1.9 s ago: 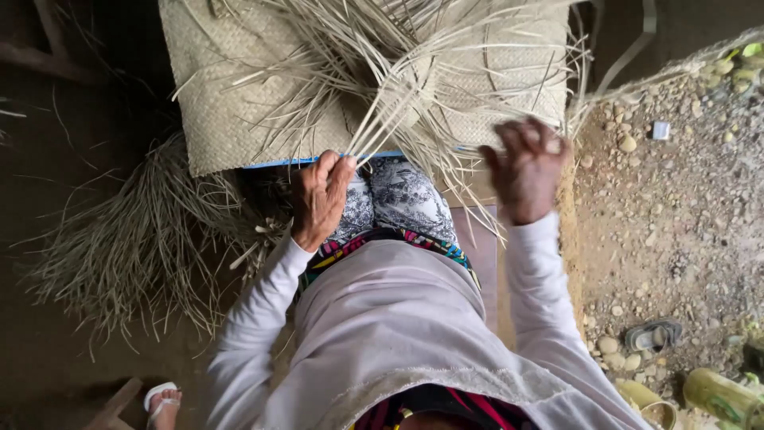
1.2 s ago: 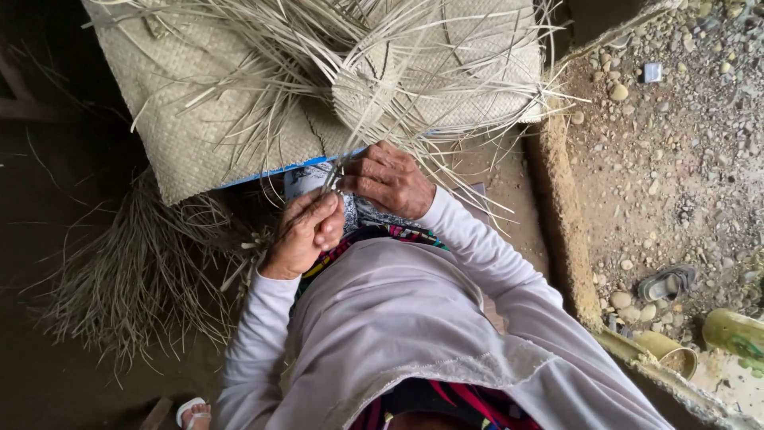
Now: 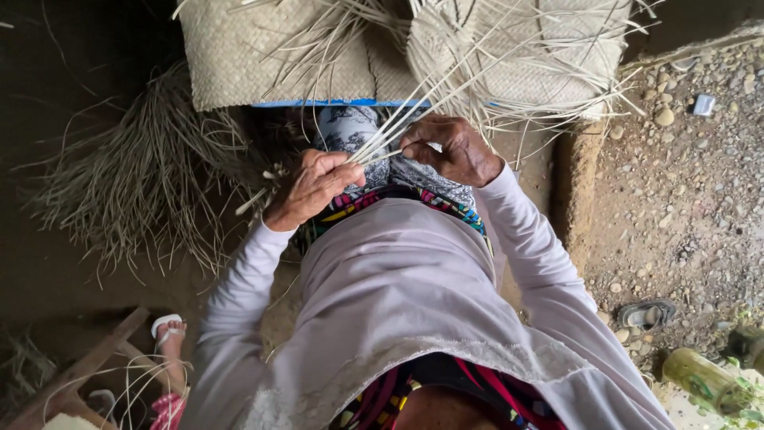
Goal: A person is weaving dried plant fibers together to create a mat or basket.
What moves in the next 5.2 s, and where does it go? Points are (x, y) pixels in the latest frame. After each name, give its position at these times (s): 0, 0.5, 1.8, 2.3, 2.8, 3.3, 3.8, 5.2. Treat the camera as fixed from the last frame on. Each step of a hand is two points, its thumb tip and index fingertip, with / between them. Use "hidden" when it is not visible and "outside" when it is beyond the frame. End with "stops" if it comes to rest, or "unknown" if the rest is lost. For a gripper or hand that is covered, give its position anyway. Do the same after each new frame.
small bunch of dried fiber strips: (370, 146) (386, 149) (328, 180) hidden hidden hidden hidden hidden
single dried fiber strip: (388, 155) hidden hidden (345, 94) (131, 44) (411, 75) (457, 65) outside
left hand: (367, 163)/(364, 184) (354, 165)/(356, 176) (364, 173)/(362, 175) (179, 155)/(157, 159) (95, 51)/(93, 72) (417, 107)/(424, 123) (382, 136)/(386, 147) (447, 1)/outside
right hand: (401, 153)/(399, 147) (385, 210)/(392, 210) (386, 161)/(395, 163) (527, 58)/(518, 81) (616, 52)/(606, 68) (419, 74)/(428, 71) outside outside/(472, 1)

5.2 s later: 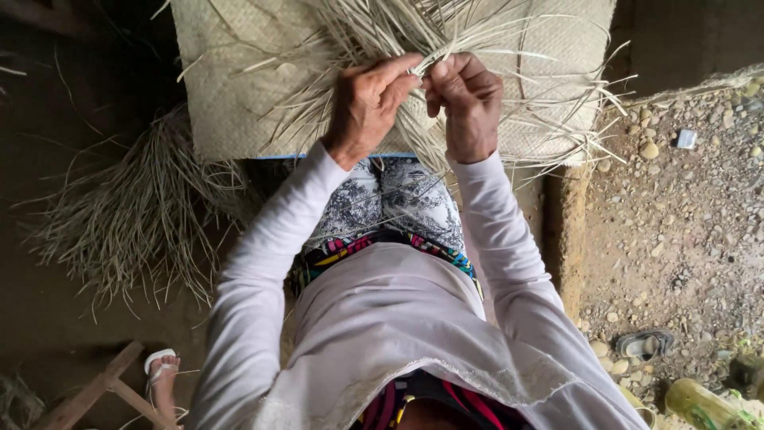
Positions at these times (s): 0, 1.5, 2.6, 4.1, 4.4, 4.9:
partly woven fiber piece with loose ends: (427, 93) (411, 90) (420, 100) (424, 97) stops
left hand: (417, 74)/(416, 55) (380, 84)/(384, 84) (388, 85)/(389, 93) (393, 82)/(388, 98) (393, 81)/(389, 96) (395, 85)/(386, 110)
right hand: (438, 65)/(439, 77) (413, 56)/(413, 59) (471, 99)/(467, 99) (467, 237)/(466, 258) (505, 256)/(501, 263) (505, 212)/(503, 212)

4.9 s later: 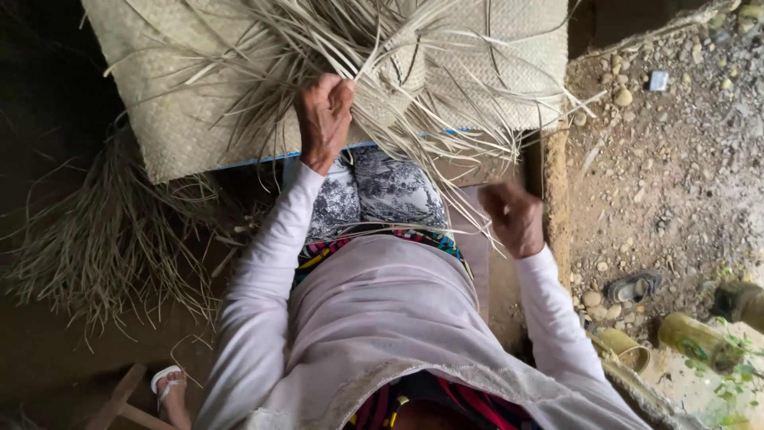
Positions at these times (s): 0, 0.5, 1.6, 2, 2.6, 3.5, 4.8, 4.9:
partly woven fiber piece with loose ends: (387, 84) (379, 92) (375, 92) (371, 98) (374, 103) (376, 96) (390, 98) (390, 97)
left hand: (349, 77)/(343, 104) (351, 96)/(352, 114) (347, 98)/(347, 123) (358, 102)/(355, 106) (360, 100)/(359, 114) (364, 93)/(363, 104) (352, 90)/(349, 90) (353, 89)/(357, 76)
right hand: (482, 192)/(480, 193) (362, 98)/(368, 95) (362, 95)/(362, 79) (366, 115)/(368, 111) (363, 77)/(368, 78) (359, 78)/(359, 74) (506, 28)/outside (425, 77)/(475, 30)

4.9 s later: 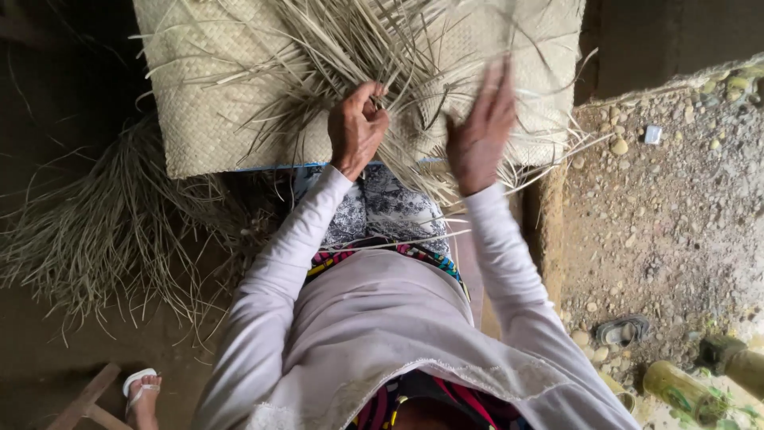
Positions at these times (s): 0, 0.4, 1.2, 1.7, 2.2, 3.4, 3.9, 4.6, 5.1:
partly woven fiber piece with loose ends: (412, 117) (421, 125) (418, 138) stops
small bunch of dried fiber strips: (384, 244) (384, 244) (346, 249) (329, 244) (313, 231) (354, 226) (362, 224) stops
single dried fiber strip: hidden hidden hidden hidden (312, 220) hidden (297, 177) (126, 114) (404, 163)
left hand: (375, 107)/(381, 95) (274, 44)/(273, 48) (309, 231)/(307, 226) (313, 234)/(310, 236) (289, 238)/(275, 244) (345, 232)/(336, 247) (115, 227)/(77, 229) (245, 170)/(252, 165) (388, 196)/(398, 203)
right hand: (444, 103)/(497, 65) (405, 149)/(399, 123) (382, 225)/(384, 228) (324, 233)/(327, 230) (342, 210)/(345, 209) (365, 226)/(371, 228) (468, 162)/(468, 176) (472, 155)/(475, 151) (409, 148)/(425, 148)

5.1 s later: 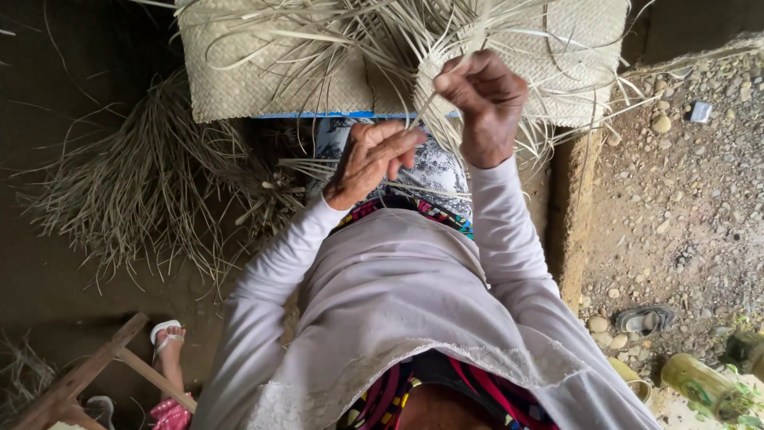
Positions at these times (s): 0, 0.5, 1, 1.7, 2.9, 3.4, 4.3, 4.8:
partly woven fiber piece with loose ends: (451, 69) (451, 69) (451, 69) (451, 69) (439, 69) (442, 74) (438, 81) (448, 77)
single dried fiber strip: (432, 98) (452, 115) (489, 103) outside (453, 32) (441, 41) hidden hidden
left hand: (413, 135)/(422, 147) (340, 156)/(327, 174) (284, 145)/(289, 156) (165, 11)/outside (400, 59)/(408, 60) (412, 60)/(407, 82) (411, 71)/(412, 85) (418, 68)/(416, 79)
right hand: (439, 77)/(456, 77) (585, 60)/(598, 53) (628, 72)/(622, 65) (553, 44)/(556, 49) (433, 39)/(438, 37) (477, 21)/(478, 22) (439, 65)/(429, 52) unknown

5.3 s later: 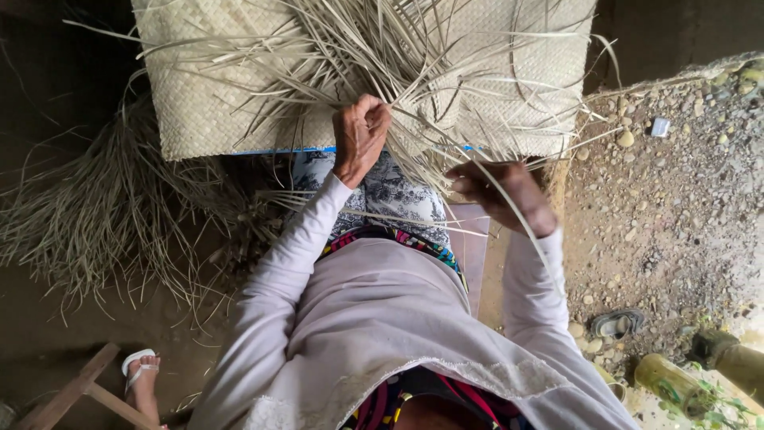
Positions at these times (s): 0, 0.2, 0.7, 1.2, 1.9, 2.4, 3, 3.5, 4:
partly woven fiber piece with loose ends: (423, 115) (422, 115) (410, 114) (411, 119) (407, 124) (410, 121) (419, 129) (437, 140) (428, 145)
left hand: (387, 109)/(387, 112) (386, 109)/(385, 114) (386, 124)/(386, 123) (390, 119)/(386, 133) (393, 115)/(390, 120) (391, 122)/(390, 126) (398, 98)/(402, 101) (177, 27)/(163, 22) (362, 179)/(361, 188)
right hand: (452, 184)/(447, 174) (440, 158)/(448, 120) (409, 116)/(398, 111) (408, 125)/(402, 126) (391, 116)/(397, 111) (390, 111)/(397, 107) (426, 215)/(435, 199) (495, 202)/(498, 206) (390, 179)/(436, 135)

